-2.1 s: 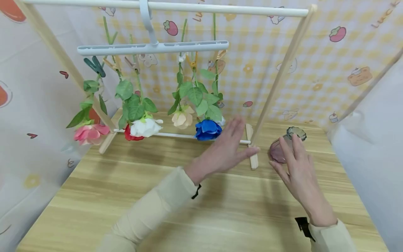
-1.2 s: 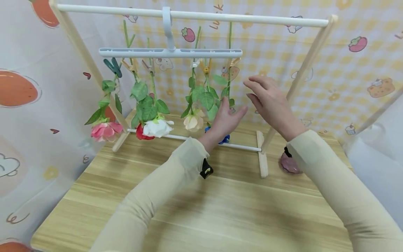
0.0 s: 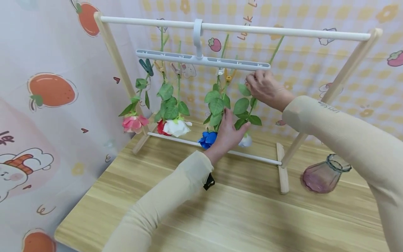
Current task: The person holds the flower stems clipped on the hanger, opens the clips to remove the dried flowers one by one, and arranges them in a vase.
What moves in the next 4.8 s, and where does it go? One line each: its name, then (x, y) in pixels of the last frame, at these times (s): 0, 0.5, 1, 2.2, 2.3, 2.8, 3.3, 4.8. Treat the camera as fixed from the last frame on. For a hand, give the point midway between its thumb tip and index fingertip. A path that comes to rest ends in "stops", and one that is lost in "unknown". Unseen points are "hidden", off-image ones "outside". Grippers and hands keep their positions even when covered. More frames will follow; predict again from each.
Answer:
pale blue-white rose: (249, 111) (246, 116) (246, 122) (240, 122) (240, 122) (238, 120) (233, 123) (233, 126)
left hand: (235, 113) (236, 116) (238, 121) (238, 122) (238, 122) (236, 120) (233, 120) (227, 130)
right hand: (252, 77) (252, 78) (251, 80) (266, 72) (267, 72) (257, 74) (252, 78) (258, 96)

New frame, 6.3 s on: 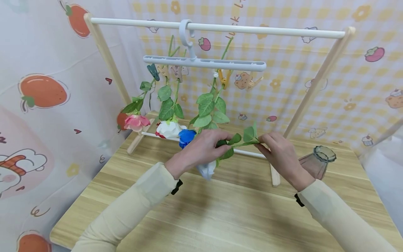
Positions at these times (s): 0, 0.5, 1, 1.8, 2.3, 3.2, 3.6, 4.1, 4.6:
pale blue-white rose: (231, 145) (228, 157) (234, 168) (294, 139) (378, 95) (361, 86) (332, 105) (323, 113) (323, 113)
dark blue rose: (207, 111) (207, 111) (223, 114) (224, 117) stops
left hand: (231, 145) (217, 118) (218, 117) (220, 123) (222, 123) stops
right hand: (256, 146) (255, 147) (263, 158) (313, 154) (364, 126) (349, 109) (327, 126) (323, 132) (323, 136)

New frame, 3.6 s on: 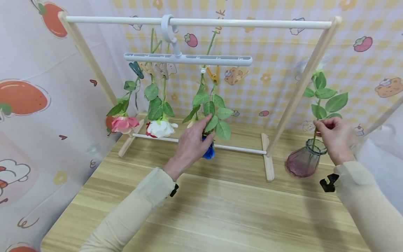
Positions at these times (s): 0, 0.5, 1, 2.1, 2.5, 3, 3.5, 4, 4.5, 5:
pale blue-white rose: (319, 102) (312, 110) (311, 110) (306, 105) stops
dark blue rose: (213, 116) (213, 116) (211, 117) (208, 117) (205, 117) (203, 117) (198, 116) (191, 112) stops
yellow clothes clip: (213, 74) (213, 74) (213, 74) (213, 74) (213, 74) (213, 74) (210, 80) stops
left hand: (211, 123) (211, 124) (211, 125) (210, 125) (206, 124) (202, 124) (195, 122) (191, 118) (187, 119) (187, 122)
right hand: (317, 122) (313, 129) (314, 132) (306, 125) (269, 107) (221, 85) (205, 71) stops

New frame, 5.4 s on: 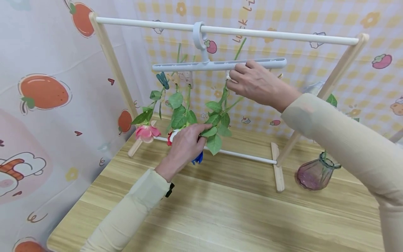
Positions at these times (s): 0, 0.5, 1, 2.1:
dark blue rose: (215, 123) (221, 132) (226, 146) (246, 167)
yellow clothes clip: (236, 87) (244, 81) stops
left hand: (205, 131) (209, 139) (215, 149) (210, 108)
right hand: (233, 82) (233, 122) (239, 139) (264, 169)

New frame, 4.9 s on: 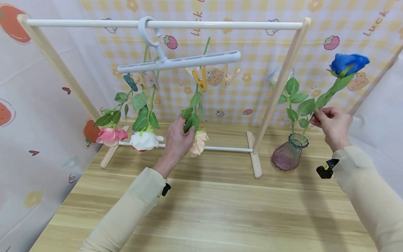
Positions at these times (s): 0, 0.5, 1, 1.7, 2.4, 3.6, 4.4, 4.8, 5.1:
dark blue rose: (326, 99) (311, 114) (309, 117) (297, 109) stops
peach rose: (194, 111) (195, 111) (195, 112) (195, 112) (182, 113) (175, 112) (174, 114) stops
light blue plastic hanger: (167, 64) (167, 64) (167, 64) (167, 64) (167, 64) (165, 63) (171, 65) (171, 65) (176, 63)
white clothes clip: (191, 73) (191, 73) (191, 73) (191, 73) (191, 73) (183, 79) (185, 82) (186, 83) (190, 79)
left hand: (190, 122) (191, 123) (191, 125) (191, 124) (177, 126) (168, 121) stops
right hand: (315, 110) (305, 126) (304, 132) (310, 123) (229, 103) (181, 71) (183, 74) (186, 75) (191, 75)

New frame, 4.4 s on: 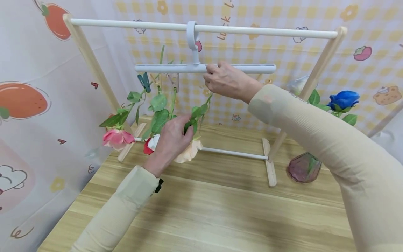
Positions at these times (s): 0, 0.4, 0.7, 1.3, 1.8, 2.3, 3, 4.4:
peach rose: (198, 116) (197, 117) (199, 117) (201, 128) (206, 137) (222, 152) (262, 143) outside
white rose: (170, 113) (170, 113) (170, 113) (170, 113) (170, 113) (191, 121) (198, 119) (201, 123)
light blue plastic hanger: (198, 68) (198, 68) (203, 66) (205, 63) stops
white clothes clip: (211, 85) (213, 87) (217, 83) (227, 75) stops
left hand: (189, 125) (188, 124) (189, 124) (194, 131) (201, 131) (185, 121) (191, 120) (195, 126)
right hand: (209, 78) (213, 79) (218, 79) (205, 123) (214, 136) (226, 146) (257, 149) (389, 109)

